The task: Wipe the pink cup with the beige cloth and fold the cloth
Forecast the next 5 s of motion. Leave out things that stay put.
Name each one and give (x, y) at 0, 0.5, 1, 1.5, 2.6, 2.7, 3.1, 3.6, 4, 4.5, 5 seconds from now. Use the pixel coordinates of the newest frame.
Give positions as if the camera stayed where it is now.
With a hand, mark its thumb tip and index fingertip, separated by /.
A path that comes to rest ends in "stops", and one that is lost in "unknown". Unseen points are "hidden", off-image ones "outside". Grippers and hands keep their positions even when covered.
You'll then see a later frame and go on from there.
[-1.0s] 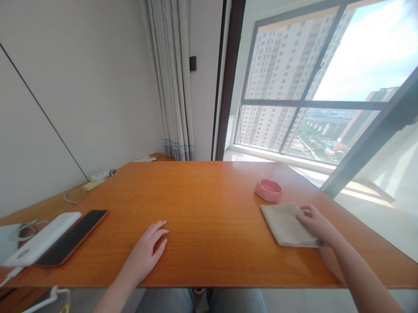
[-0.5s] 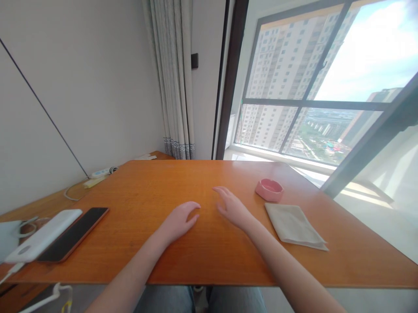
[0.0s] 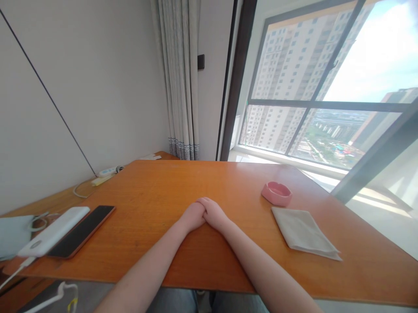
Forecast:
pink cup: (276, 193) (279, 193) (258, 184) (182, 200) (145, 191) stops
beige cloth: (302, 232) (302, 232) (302, 232) (302, 232) (293, 230) (292, 229) (204, 228) (157, 231) (123, 233) stops
right hand: (205, 212)/(195, 205) (256, 197)/(263, 187) (252, 192)/(256, 196) (227, 216)/(225, 200) unknown

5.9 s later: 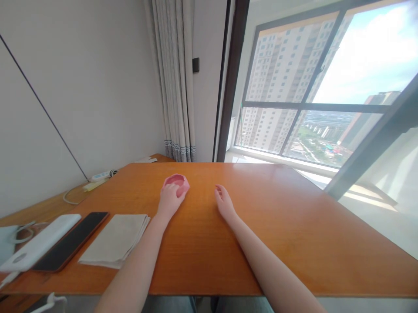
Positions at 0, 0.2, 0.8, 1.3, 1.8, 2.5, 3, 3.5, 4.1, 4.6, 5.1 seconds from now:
pink cup: (176, 184) (202, 192) (209, 199) (207, 201) (207, 201) hidden hidden (202, 187) (200, 187) (202, 184) (200, 183)
beige cloth: (116, 240) (116, 240) (116, 240) (116, 240) (165, 218) (220, 193) (215, 194) (214, 187) (211, 189) (215, 184) (212, 186)
left hand: (184, 192)/(182, 190) (207, 203)/(204, 202) (214, 212)/(215, 202) (111, 216)/(112, 218) unknown
right hand: (216, 191)/(214, 186) (219, 187)/(217, 184) (217, 193)/(215, 191) (217, 193)/(215, 191) (217, 193)/(214, 191) (221, 188)/(216, 183) (210, 204)/(210, 208) (205, 201)/(204, 202) (204, 202)/(204, 205) (207, 199)/(207, 202) (205, 199)/(206, 203)

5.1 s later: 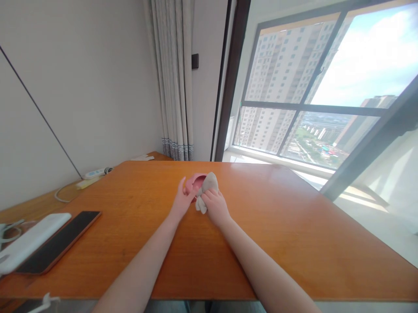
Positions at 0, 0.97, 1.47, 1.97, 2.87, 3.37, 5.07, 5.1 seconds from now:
pink cup: (197, 183) (196, 188) (199, 194) (201, 195) (204, 199) (200, 191) (188, 186) (188, 185)
beige cloth: (208, 187) (206, 191) (208, 187) (214, 184) (212, 188) (211, 189) (197, 190) (200, 188)
left hand: (198, 190)/(187, 178) (193, 188)/(190, 179) (197, 189)/(196, 183) unknown
right hand: (201, 199)/(202, 204) (201, 204)/(201, 205) (209, 200)/(203, 184) (215, 192)/(210, 189) (215, 194)/(209, 191) (209, 196)/(206, 191) (199, 202)/(200, 186) (202, 200)/(203, 184)

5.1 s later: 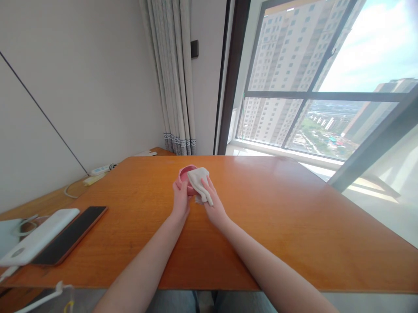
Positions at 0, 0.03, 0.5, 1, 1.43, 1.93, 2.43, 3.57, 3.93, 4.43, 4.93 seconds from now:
pink cup: (191, 179) (191, 179) (212, 196) (211, 191) (210, 187) (213, 192) (210, 187) (202, 186) (215, 196) (207, 187) (206, 188)
beige cloth: (200, 183) (203, 182) (221, 177) (216, 180) (226, 176) (222, 173) (225, 175) (218, 180) (218, 175) (222, 188) (223, 182)
right hand: (202, 196)/(202, 180) (205, 193)/(206, 178) (220, 182)/(214, 175) (213, 189)/(217, 175) (225, 180)/(218, 172) (223, 178)/(217, 168) (224, 180)/(219, 170) (216, 184)/(214, 176) (220, 180)/(216, 179) (219, 182)/(212, 180) (218, 182)/(215, 179)

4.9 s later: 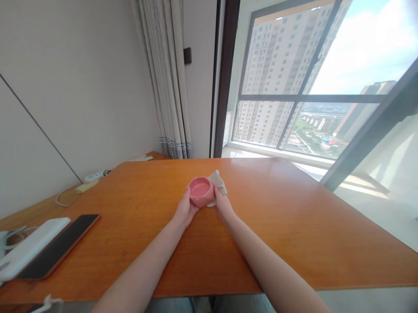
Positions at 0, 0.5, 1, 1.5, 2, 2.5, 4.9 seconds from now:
pink cup: (201, 191) (207, 194) (203, 191) (204, 190) (205, 195) (212, 195) (269, 189)
beige cloth: (217, 184) (220, 180) (220, 184) (221, 185) (219, 183) (226, 183) (186, 202)
left hand: (193, 186)/(197, 184) (200, 189)/(206, 190) (193, 185)/(199, 183) (199, 188)/(198, 187) (195, 185)/(206, 187) unknown
right hand: (213, 185)/(210, 182) (219, 182)/(214, 181) (216, 185)/(211, 181) (218, 184)/(211, 181) (215, 187)/(210, 184) (219, 184)/(216, 183) (280, 183)/(281, 182)

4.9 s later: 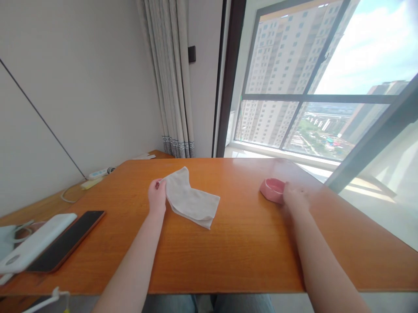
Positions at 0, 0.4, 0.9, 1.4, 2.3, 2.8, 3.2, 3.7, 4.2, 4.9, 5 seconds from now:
beige cloth: (189, 201) (184, 203) (197, 198) (197, 200) (197, 200) (198, 201) (198, 202) (198, 202) (209, 197) stops
left hand: (165, 181)/(165, 181) (157, 199)/(154, 198) (171, 201)/(168, 203) (168, 200)/(167, 203) (169, 201)/(166, 204) (168, 201)/(166, 203) (171, 201)/(165, 203) (171, 198)/(168, 191) (223, 209)/(229, 202) (223, 213)/(221, 198) (222, 211)/(221, 198)
right hand: (284, 185)/(285, 183) (209, 216)/(203, 205) (229, 208)/(223, 204) (229, 215)/(230, 216) (229, 206)/(225, 206) (227, 217)/(228, 221) (217, 205)/(221, 208) (215, 210)/(219, 197) (214, 210)/(213, 198) (226, 196)/(223, 191) (221, 199)/(218, 193)

